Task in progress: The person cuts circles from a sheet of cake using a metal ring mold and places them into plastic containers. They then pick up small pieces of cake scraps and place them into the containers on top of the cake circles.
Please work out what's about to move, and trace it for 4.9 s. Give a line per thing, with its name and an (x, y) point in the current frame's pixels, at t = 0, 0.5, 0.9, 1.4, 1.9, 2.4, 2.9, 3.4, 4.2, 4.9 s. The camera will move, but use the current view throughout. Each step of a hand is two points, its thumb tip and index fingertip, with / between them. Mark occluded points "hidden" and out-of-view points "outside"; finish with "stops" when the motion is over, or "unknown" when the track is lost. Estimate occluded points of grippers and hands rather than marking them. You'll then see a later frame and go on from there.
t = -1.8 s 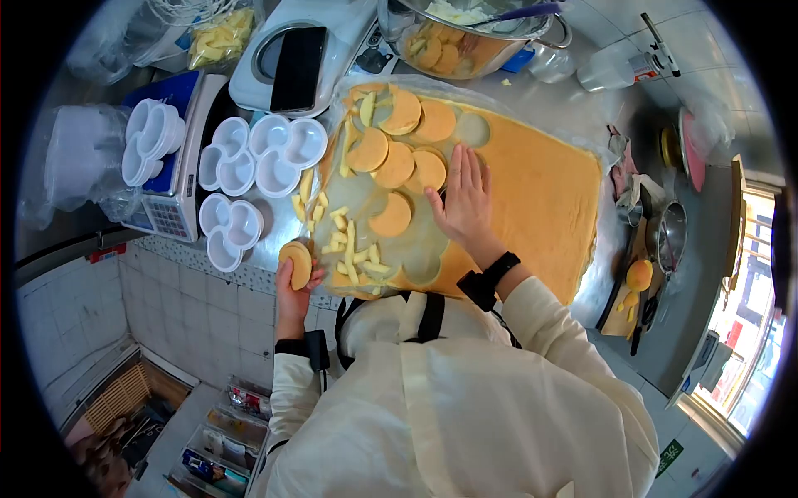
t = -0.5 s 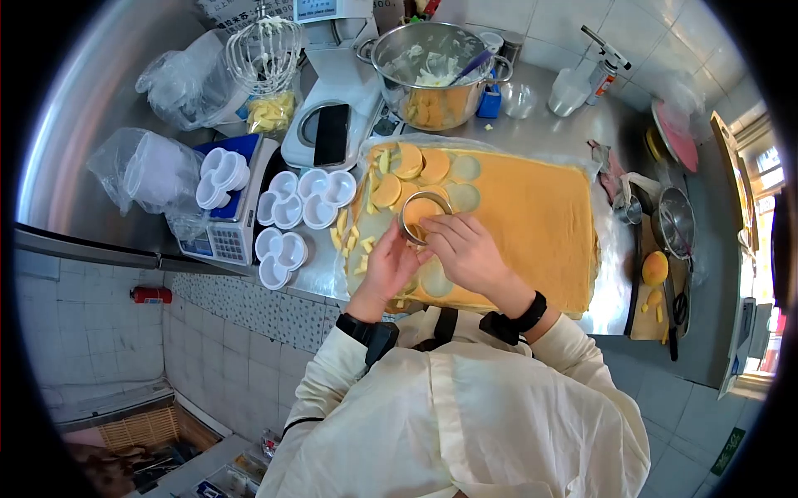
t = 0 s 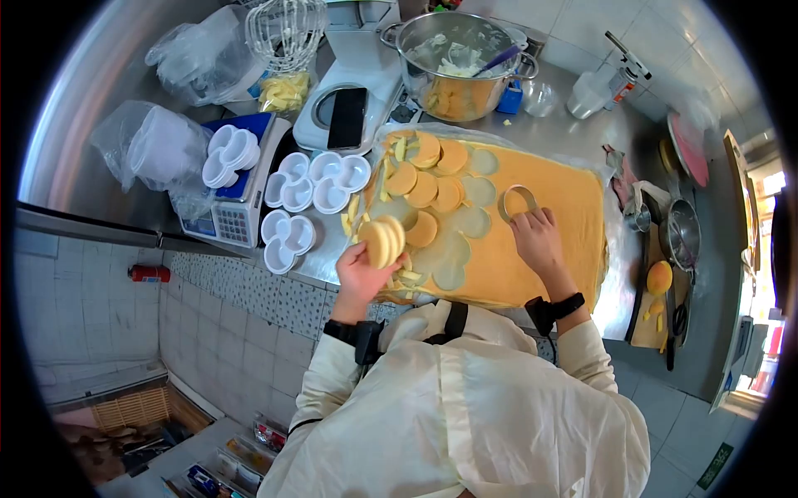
metal ring mold: (516, 203) (523, 220) (523, 220) (523, 220) (523, 220) (523, 220) (523, 220) (494, 242) (472, 252) (471, 253)
stack of cake cutouts: (382, 240) (402, 243) (388, 240) (390, 211) stops
left hand: (358, 238)/(380, 223) (396, 230)/(415, 226) (384, 232)/(399, 229) (398, 213)/(383, 207) (357, 273)/(384, 249) (264, 433)/(247, 388) (397, 359)/(426, 357) (349, 293)/(360, 289) (362, 291)/(373, 289) (361, 289)/(372, 286)
right hand: (514, 226)/(518, 220) (409, 256)/(416, 204) (406, 267)/(405, 215) (545, 262)/(540, 254) (576, 232)/(573, 239) (539, 251)/(540, 254) (533, 251)/(535, 238) (505, 265)/(500, 257) (476, 275)/(471, 268) (471, 276)/(487, 233)

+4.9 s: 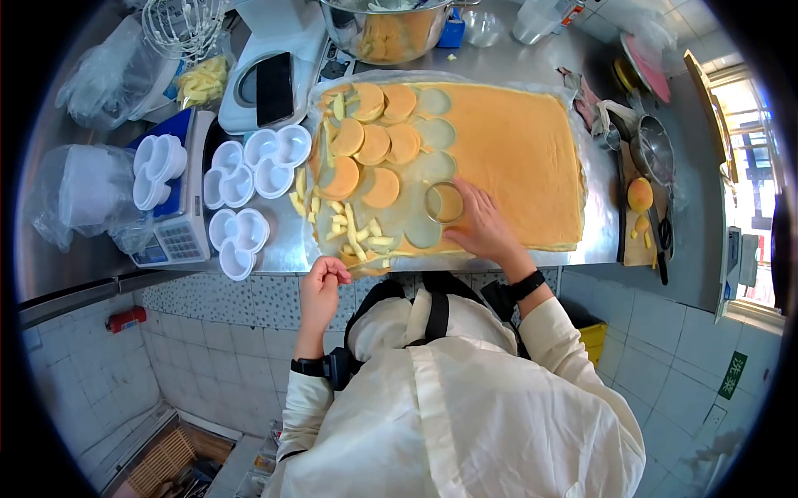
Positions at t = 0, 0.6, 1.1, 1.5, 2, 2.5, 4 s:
metal ring mold: (444, 202) (443, 202) (434, 196) (432, 197) (430, 197) (480, 197) (529, 180)
left hand: (332, 271)/(343, 265) (331, 269)/(341, 263) (324, 267)/(333, 260) (323, 259)/(333, 255) (304, 262)/(313, 255) (417, 208)/(427, 202) (397, 199)/(372, 176)
right hand: (450, 227)/(457, 176) (450, 220)/(455, 179) (429, 209)/(442, 158) (412, 188)/(428, 146) (418, 197)/(423, 147) (482, 194)/(480, 198) (521, 201)/(526, 196)

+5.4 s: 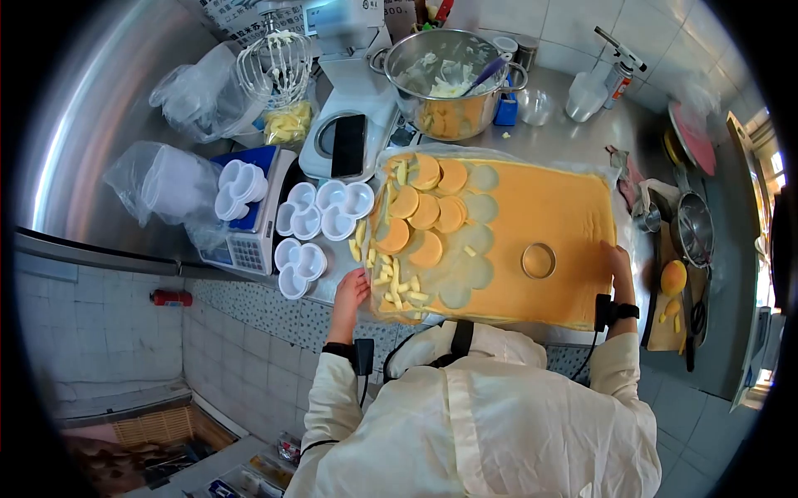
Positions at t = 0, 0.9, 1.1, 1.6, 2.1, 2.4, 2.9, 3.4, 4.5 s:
cake sheet on lined board: (495, 237) (533, 251) (549, 254) (548, 257) (551, 252) stops
white three-compartment plastic container: (299, 265) (299, 265) (299, 265) (299, 265) (299, 265) (299, 265) (299, 265) (299, 265) (369, 265)
crescent cake piece: (426, 249) (426, 249) (426, 249) (426, 249) (426, 249) (426, 249) hidden hidden (391, 252)
cake scrap strips: (358, 240) (358, 240) (358, 240) (358, 240) (376, 226) (486, 256) (548, 278) stops
left hand: (354, 268)/(363, 266) (418, 236)/(426, 231) (454, 237)/(454, 234) (368, 245)/(346, 232) (377, 231)/(372, 221) (483, 264)/(484, 248) (531, 284)/(537, 272) (339, 303)/(342, 290) (349, 286)/(358, 301)
right hand: (603, 239)/(601, 245) (635, 256)/(632, 258) (647, 256)/(645, 260) (646, 257)/(660, 250) (623, 304)/(629, 292) (601, 314)/(603, 302) (604, 299)/(610, 284) (515, 263)/(527, 248) (383, 251)/(393, 233)

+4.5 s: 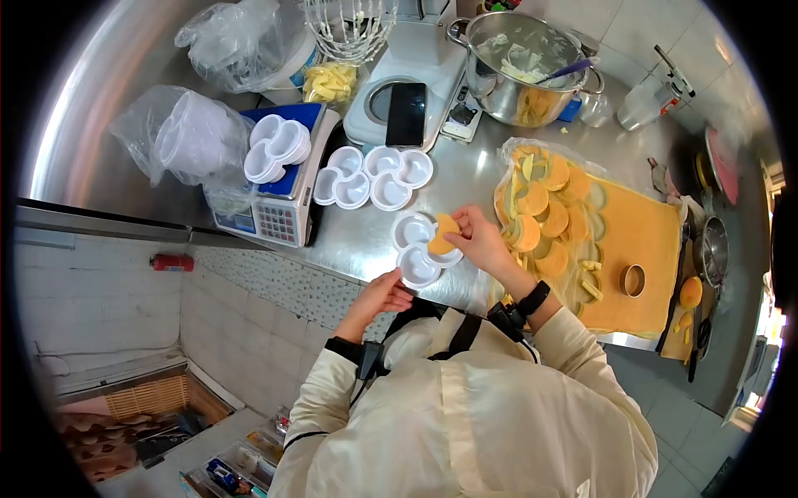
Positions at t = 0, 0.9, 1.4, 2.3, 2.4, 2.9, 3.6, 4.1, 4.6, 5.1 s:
crescent cake piece: (443, 234) (442, 248) (439, 248) (441, 243) (440, 241) (440, 233) (411, 223) stops
crescent cake piece: (554, 259) (554, 259) (554, 259) (554, 259) (554, 259) (554, 259) (556, 263) (544, 255) (436, 233) (430, 229)
left hand: (398, 268)/(404, 283) (400, 237)/(396, 232) (401, 237)/(396, 233) (402, 237)/(396, 234) (403, 236)/(397, 233) (399, 232)/(396, 231) (387, 239)/(384, 250) (391, 257)/(388, 252) (402, 263)/(404, 258) (409, 270)/(414, 261)
right hand: (447, 234)/(457, 215) (448, 240)/(449, 229) (448, 249)/(435, 228) (444, 259)/(439, 233) (443, 256)/(437, 233) (441, 265)/(436, 249) (562, 261)/(577, 258) (549, 258)/(562, 252) (448, 231)/(461, 223) (442, 230)/(446, 216)

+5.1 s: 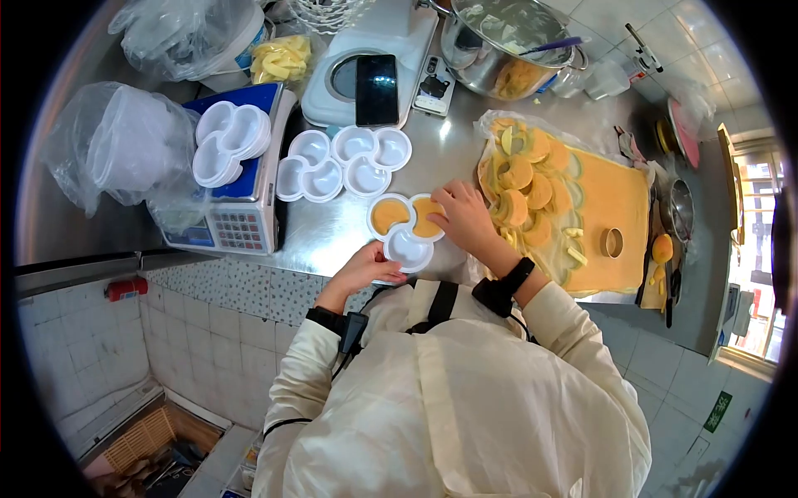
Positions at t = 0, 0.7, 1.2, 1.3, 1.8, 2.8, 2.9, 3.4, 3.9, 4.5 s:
crescent cake piece: (426, 217) (424, 218) (425, 210) (424, 208) (423, 216) (425, 221) (423, 222) (394, 211) stops
crescent cake piece: (539, 230) (539, 230) (539, 230) (539, 230) (539, 230) (539, 230) (539, 230) (539, 230) (541, 231) (439, 221)
left hand: (399, 261)/(401, 250) (396, 257)/(399, 245) (395, 255)/(398, 244) (395, 255)/(398, 243) (394, 253)/(397, 242) (396, 254)/(399, 248) (397, 254)/(399, 249) (367, 210)/(363, 220) (373, 243)/(370, 237) (392, 252)/(386, 252)
right hand: (433, 214)/(436, 199) (436, 228)/(424, 211) (435, 241)/(426, 229) (425, 245)/(421, 230) (436, 229)/(431, 225) (443, 227)/(437, 216) (439, 228)/(433, 217) (569, 216)/(572, 205) (544, 230)/(557, 228) (450, 217)/(461, 203)

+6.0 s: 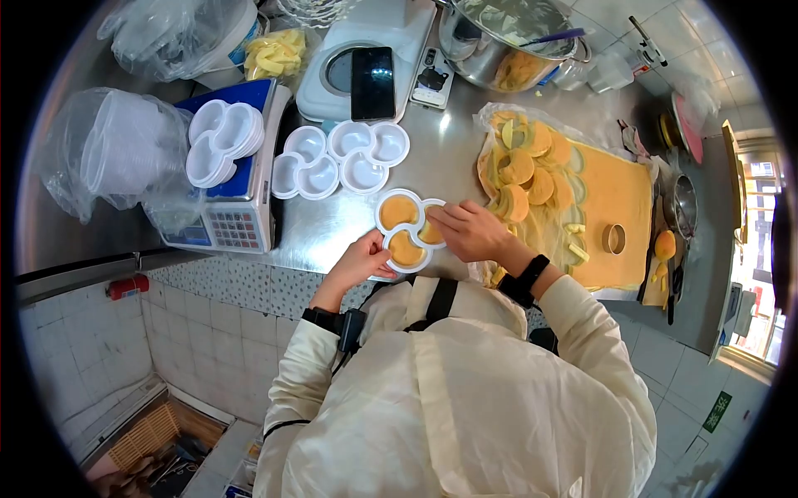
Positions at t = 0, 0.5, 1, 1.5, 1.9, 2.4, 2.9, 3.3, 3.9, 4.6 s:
white three-compartment plastic container: (410, 228) (411, 224) (408, 224) (404, 224) (404, 223) (402, 224) (408, 222) (462, 182) (434, 140) (420, 139)
white three-compartment plastic container: (367, 152) (367, 152) (367, 152) (367, 152) (367, 152) (367, 152) (367, 152) (367, 149) (368, 234) (403, 226)
crescent cake piece: (430, 230) (428, 220) (427, 214) (425, 211) (423, 220) (413, 221) (501, 161) stops
left hand: (390, 250)/(389, 248) (387, 246)/(386, 243) (385, 246)/(384, 246) (385, 246)/(385, 246) (380, 244)/(378, 247) (381, 246)/(380, 245) (385, 244)/(382, 248) (383, 179)/(375, 166) (346, 268)/(348, 258) (371, 225)/(366, 219)
right hand: (451, 233)/(437, 215) (444, 257)/(427, 240) (436, 241)/(417, 223) (430, 247)/(416, 228) (455, 229)/(445, 219) (433, 230)/(431, 220) (452, 222)/(452, 208) (496, 185)/(501, 170) (464, 160)/(471, 151) (542, 187)/(551, 173)

